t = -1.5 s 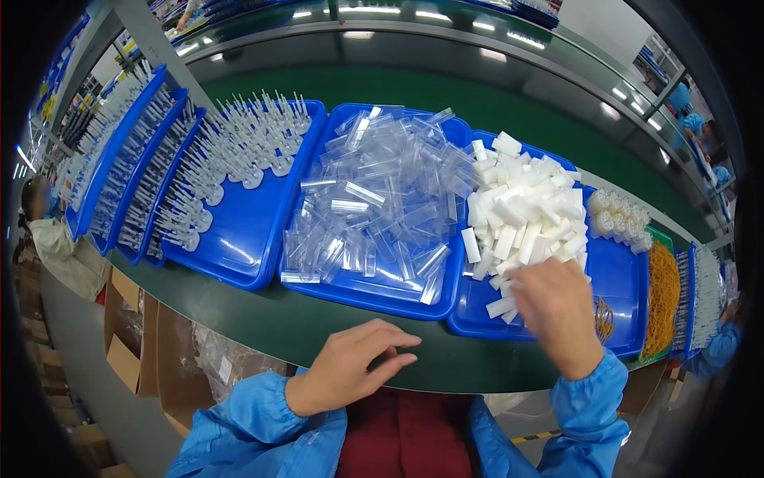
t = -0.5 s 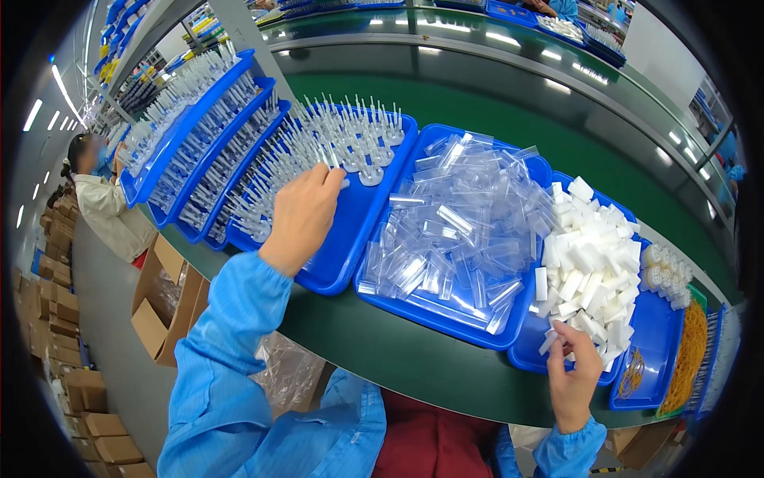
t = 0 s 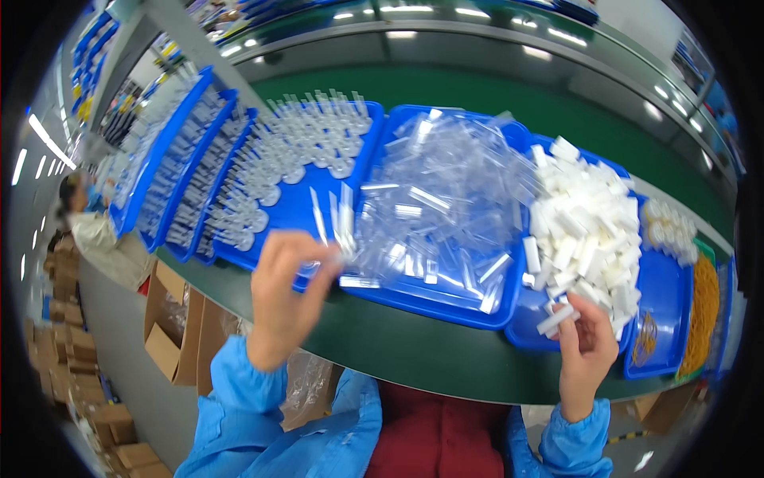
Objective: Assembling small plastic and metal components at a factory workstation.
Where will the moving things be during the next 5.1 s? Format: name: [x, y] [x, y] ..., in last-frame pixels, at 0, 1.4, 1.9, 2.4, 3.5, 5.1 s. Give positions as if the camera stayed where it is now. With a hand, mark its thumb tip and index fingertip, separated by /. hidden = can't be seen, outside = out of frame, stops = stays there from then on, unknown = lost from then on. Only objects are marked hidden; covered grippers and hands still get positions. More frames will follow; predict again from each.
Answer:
white plastic pronged base: [335, 233] [494, 354] [492, 346] [492, 345] [495, 358] [515, 362]
white foam sleeve: [555, 319] [489, 360] [492, 347] [496, 337] hidden hidden
white foam sleeve: hidden [552, 306] [531, 322] [486, 358] [505, 352] hidden
left hand: [333, 264]/[330, 249] [459, 380]/[473, 370] [464, 375]/[485, 369] [465, 380]/[483, 362] [462, 390]/[491, 377] [470, 375]/[482, 361]
right hand: [558, 323]/[564, 298] [550, 331]/[555, 309] [527, 332]/[540, 317] [496, 376]/[503, 354] [514, 354]/[517, 332] [509, 364]/[509, 339]

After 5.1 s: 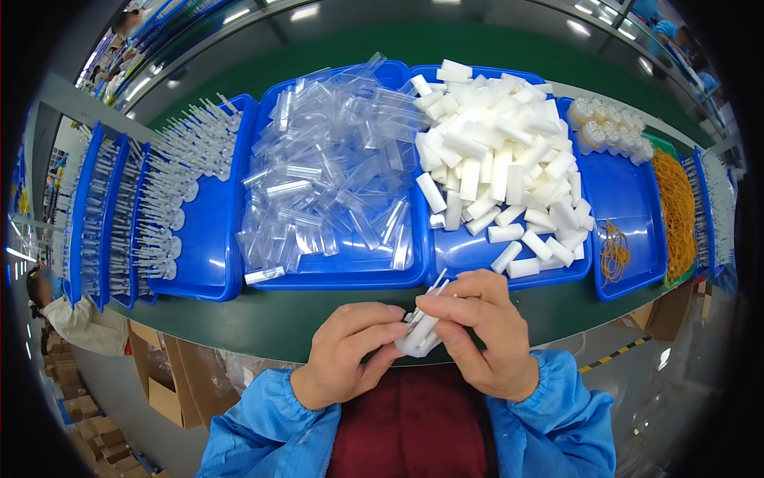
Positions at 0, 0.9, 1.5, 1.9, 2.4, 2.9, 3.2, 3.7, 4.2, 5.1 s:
white plastic pronged base: [419, 329] [400, 283] [428, 317] [425, 315] [424, 317] [426, 321] [419, 316] [422, 320] [387, 276] [415, 305]
white foam sleeve: [506, 257] [507, 260] [452, 283] [449, 284] [448, 281] [443, 284] [424, 309] [427, 325] hidden hidden
white foam sleeve: hidden hidden hidden hidden hidden [503, 247] [503, 247] [503, 247] [497, 256] [426, 299]
left hand: [406, 343]/[403, 328] [388, 314]/[406, 302] [405, 362]/[429, 339] [407, 362]/[436, 339] [408, 360]/[439, 340] [412, 363]/[440, 346] [404, 356]/[426, 335] [403, 337]/[399, 320] [383, 309]/[393, 296] [397, 345]/[420, 329]
right hand: [437, 325]/[421, 298] [519, 266]/[517, 250] [462, 272]/[462, 260] [458, 274]/[463, 260] [463, 272]/[466, 258] [457, 274]/[460, 262] [442, 301]/[439, 280] [438, 321]/[434, 290] [514, 262]/[503, 249] [445, 291]/[439, 267]

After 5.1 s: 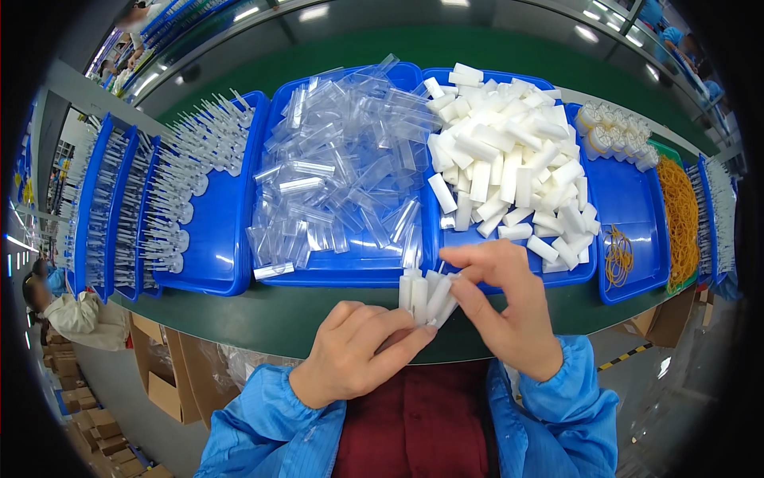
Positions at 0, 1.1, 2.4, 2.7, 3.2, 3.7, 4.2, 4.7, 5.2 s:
white plastic pronged base: [425, 304] [392, 312] [393, 307] [393, 311] [393, 314] [394, 309] [408, 308] [412, 311] [370, 295]
clear plastic tube: [411, 249] [411, 249] [440, 296] [436, 304] [436, 298] [434, 305] [416, 310] [426, 323] hidden
left hand: [405, 343]/[429, 327] [374, 325]/[382, 295] [389, 327]/[392, 295] [389, 328]/[393, 302] [400, 330]/[396, 304] [397, 325]/[399, 298] [402, 337]/[390, 292] [397, 348]/[383, 302] [361, 322]/[358, 287]
right hand: [455, 289]/[451, 266] [434, 316]/[425, 289] [436, 299]/[465, 267] [432, 306]/[462, 277] [429, 300]/[457, 275] [426, 308]/[457, 282] [437, 295]/[463, 265] [427, 341]/[443, 289] [420, 238]/[409, 224]

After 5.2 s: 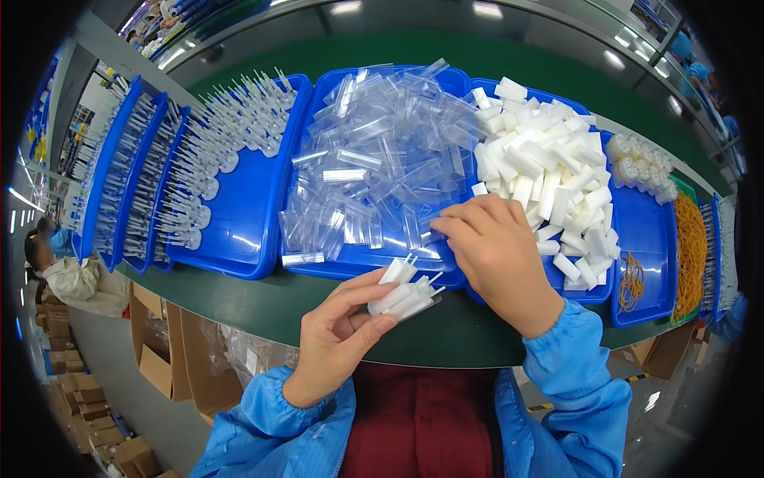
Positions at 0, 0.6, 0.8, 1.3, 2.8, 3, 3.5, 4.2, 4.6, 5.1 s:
white plastic pronged base: [401, 294] [385, 288] [381, 285] [404, 297] [410, 301] [411, 302] [425, 300] [435, 314] [398, 296] [397, 293]
clear plastic tube: [434, 229] [445, 243] [449, 247] [460, 261] [460, 305] [454, 313] [448, 305] [447, 328] hidden hidden
left hand: [389, 320]/[390, 285] [379, 309]/[377, 280] [376, 309]/[373, 280] [399, 318]/[401, 290] [411, 315]/[416, 294] [414, 311]/[417, 293] [418, 319]/[423, 291] [412, 352]/[411, 303] [383, 322]/[388, 284] [383, 315]/[388, 278]
right hand: [456, 243]/[447, 228] [439, 254]/[437, 247] [441, 249]/[434, 239] [444, 275]/[468, 230] [453, 312]/[474, 283] [446, 324]/[470, 300] [450, 309]/[454, 285] [459, 340]/[473, 302] [454, 248]/[453, 235] [455, 246]/[471, 207]

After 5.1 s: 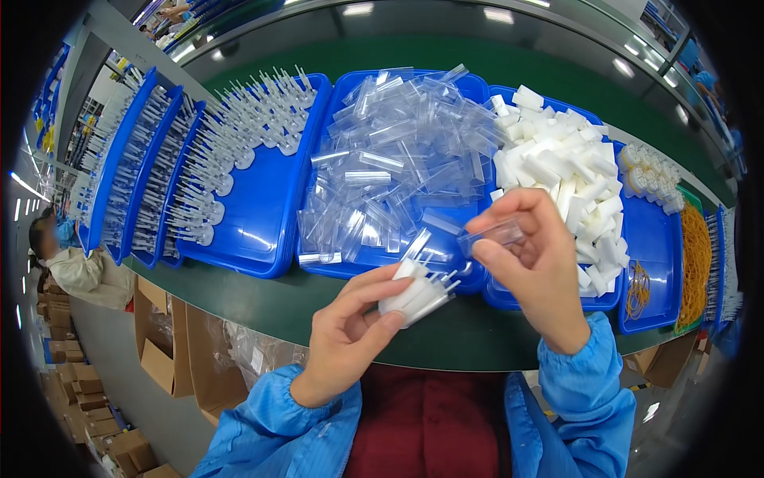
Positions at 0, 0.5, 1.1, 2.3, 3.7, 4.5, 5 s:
white plastic pronged base: [414, 295] [437, 298] [437, 304] [437, 305] [461, 308] [417, 300] [443, 299]
clear plastic tube: [492, 235] [480, 291] [486, 305] [484, 300] [470, 319] hidden hidden
clear plastic tube: [443, 223] [443, 223] [443, 223] [443, 223] [443, 223] [481, 241] [505, 253]
left hand: [399, 317]/[406, 281] [423, 325]/[437, 294] [438, 324]/[444, 299] [440, 326]/[441, 297] [436, 333]/[430, 296] [400, 324]/[403, 287] [429, 324]/[434, 292]
right hand: [475, 250]/[490, 212] [473, 285]/[493, 271] [466, 308]/[489, 288] [466, 296]/[488, 280] [478, 309]/[508, 275] [450, 234]/[441, 205] [504, 268]/[510, 220]

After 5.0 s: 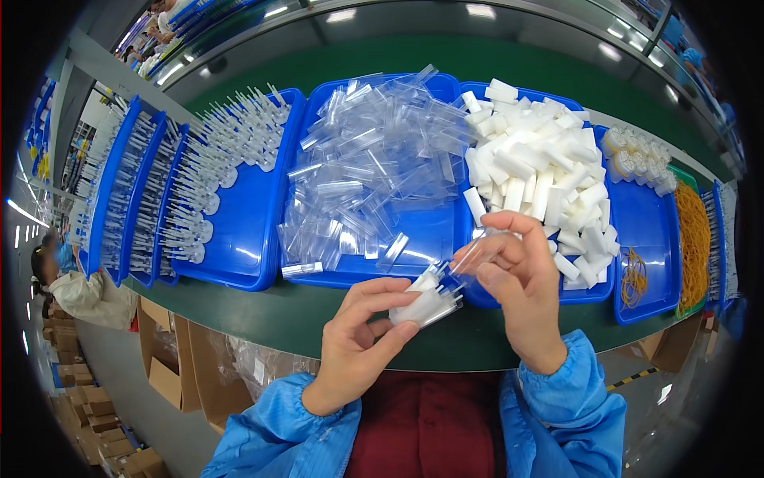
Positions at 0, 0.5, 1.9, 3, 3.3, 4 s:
white plastic pronged base: [423, 301] [425, 304] [429, 299] [425, 318] [404, 312] [369, 296]
clear plastic tube: [475, 253] [470, 295] [472, 293] [436, 322] hidden hidden
left hand: [411, 327]/[413, 295] [423, 330]/[428, 301] [412, 327]/[405, 301] [422, 346]/[424, 307] [408, 338]/[406, 307] [367, 319]/[361, 290]
right hand: [479, 267]/[484, 218] [465, 308]/[485, 272] [461, 306]/[474, 277] [442, 336]/[449, 305] [427, 318]/[433, 303] [424, 256]/[419, 236]

